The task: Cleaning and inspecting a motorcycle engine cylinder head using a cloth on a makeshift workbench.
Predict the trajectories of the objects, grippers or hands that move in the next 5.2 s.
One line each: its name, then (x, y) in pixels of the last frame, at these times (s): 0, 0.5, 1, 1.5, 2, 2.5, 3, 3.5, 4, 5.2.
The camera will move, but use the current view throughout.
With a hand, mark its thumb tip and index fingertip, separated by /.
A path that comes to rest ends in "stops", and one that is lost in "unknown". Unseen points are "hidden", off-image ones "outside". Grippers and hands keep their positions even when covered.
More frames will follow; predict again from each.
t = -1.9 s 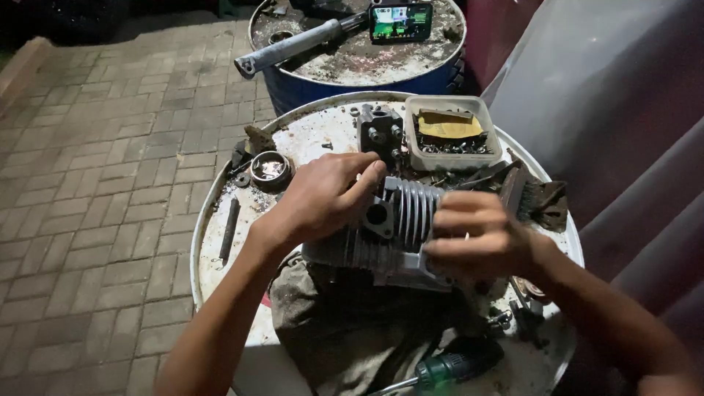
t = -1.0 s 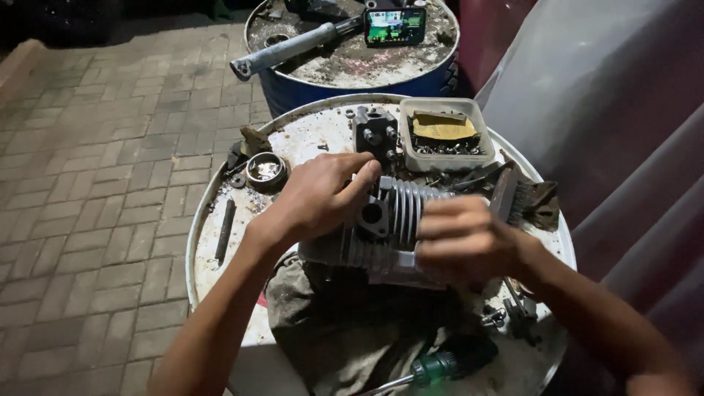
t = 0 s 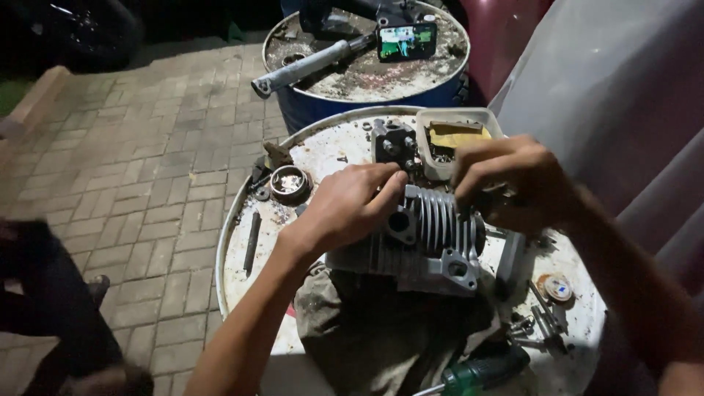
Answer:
small dark cleaning cloth: (486, 201) (464, 208) (454, 236) (458, 250) (455, 255) (458, 235) (461, 245) (459, 242) (456, 236) (458, 245)
right hand: (468, 212)/(465, 217) (450, 215)/(434, 215) (454, 262)/(413, 239) (461, 258)/(445, 252) (462, 271)/(450, 258) (470, 247)/(438, 227) (459, 270)/(456, 258) (460, 269)/(451, 257) (463, 260)/(439, 246) (460, 268)/(442, 255)

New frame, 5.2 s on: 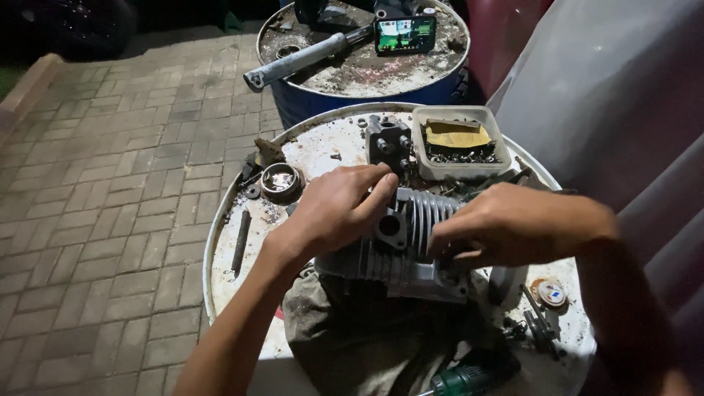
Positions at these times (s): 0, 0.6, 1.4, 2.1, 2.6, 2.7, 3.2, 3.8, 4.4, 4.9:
small dark cleaning cloth: (450, 253) (445, 267) (449, 258) (448, 251) (449, 253) (444, 266) (448, 258) (443, 268) (448, 256) (446, 264)
right hand: (452, 277)/(434, 262) (447, 284)/(445, 278) (449, 275)/(444, 264) (446, 276)/(439, 266) (448, 276)/(444, 264) (439, 285)/(452, 271) (447, 276)/(439, 266) (442, 287)/(451, 277) (452, 280)/(447, 264) (444, 281)/(448, 274)

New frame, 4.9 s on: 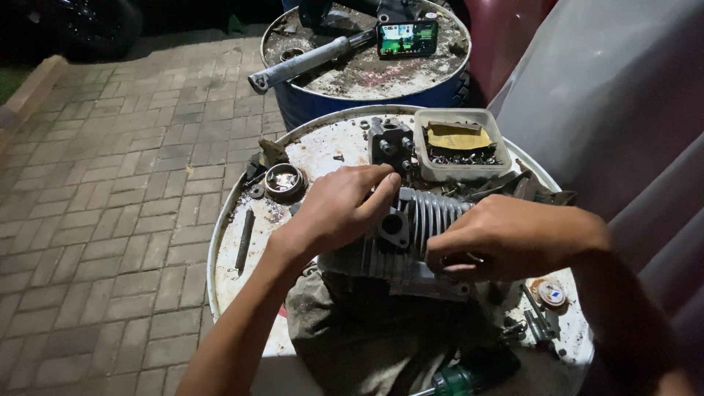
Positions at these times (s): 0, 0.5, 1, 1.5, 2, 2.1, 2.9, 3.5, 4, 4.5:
small dark cleaning cloth: (448, 262) (450, 255) (448, 253) (465, 233) (457, 242) (456, 244) (455, 251) (451, 260) (459, 239) (441, 255)
left hand: (398, 179)/(383, 201) (398, 180)/(381, 202) (398, 179)/(383, 200) (397, 180)/(381, 201) (398, 181)/(381, 200) (398, 181)/(380, 199) (398, 181)/(380, 202) (399, 181)/(381, 201) (415, 177)/(397, 199) (461, 172)/(420, 184)
right hand: (445, 279)/(449, 272) (451, 277)/(440, 262) (450, 281)/(428, 256) (464, 263)/(438, 233) (460, 258)/(444, 250) (452, 260)/(445, 248) (443, 264)/(433, 261) (446, 272)/(439, 262) (445, 257)/(451, 253) (438, 270)/(443, 270)

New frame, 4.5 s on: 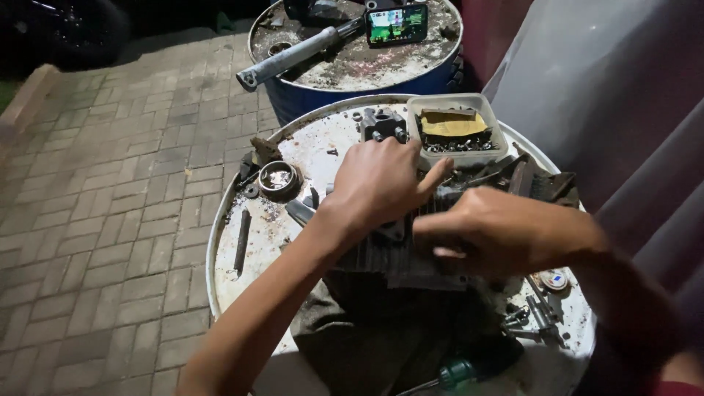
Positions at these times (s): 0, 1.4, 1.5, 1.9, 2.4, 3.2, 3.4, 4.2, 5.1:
small dark cleaning cloth: (436, 245) (434, 229) (428, 257) (432, 248) (433, 245) (441, 223) (433, 268) (437, 250) (439, 232)
left hand: (453, 159)/(413, 174) (407, 151)/(413, 162) (405, 151)/(410, 155) (405, 151)/(411, 161) (404, 148)/(403, 171) (400, 143)/(393, 158) stops
right hand: (434, 260)/(438, 260) (429, 251)/(429, 243) (427, 274)/(434, 264) (425, 260)/(429, 262) (425, 255)/(423, 261) (437, 236)/(431, 230) (428, 266)/(425, 267) (430, 261)/(417, 253) (437, 240)/(426, 235)

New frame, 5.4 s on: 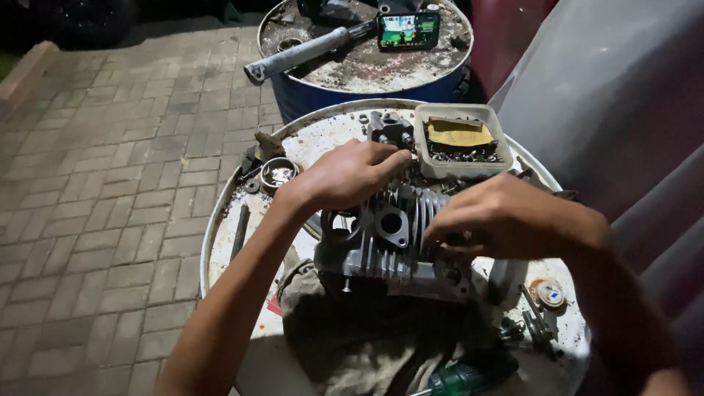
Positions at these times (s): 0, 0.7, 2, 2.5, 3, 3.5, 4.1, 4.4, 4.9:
small dark cleaning cloth: (443, 242) (442, 270) (440, 282) (450, 245) (444, 259) (464, 232) (457, 239) stops
right hand: (444, 256)/(426, 247) (438, 276)/(421, 273) (433, 289)/(423, 282) (443, 256)/(436, 245) (443, 260)/(424, 260) (461, 248)/(449, 238) (453, 261)/(438, 240) (457, 265)/(446, 248) (455, 256)/(443, 241)

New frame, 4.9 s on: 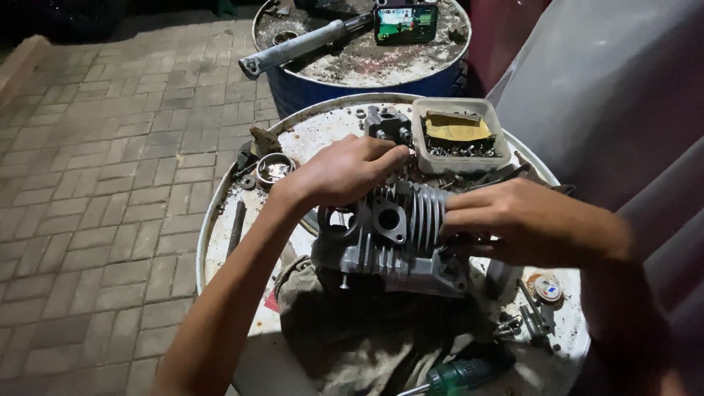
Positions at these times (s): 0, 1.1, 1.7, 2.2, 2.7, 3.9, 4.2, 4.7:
small dark cleaning cloth: (456, 239) (452, 240) (459, 234) (443, 264) (459, 235) (445, 247) (451, 234) (437, 263)
right hand: (452, 252)/(439, 237) (448, 255)/(435, 243) (454, 250)/(435, 242) (438, 272)/(429, 262) (451, 246)/(440, 244) (441, 251)/(425, 256) (445, 250)/(430, 250) (435, 267)/(420, 263)

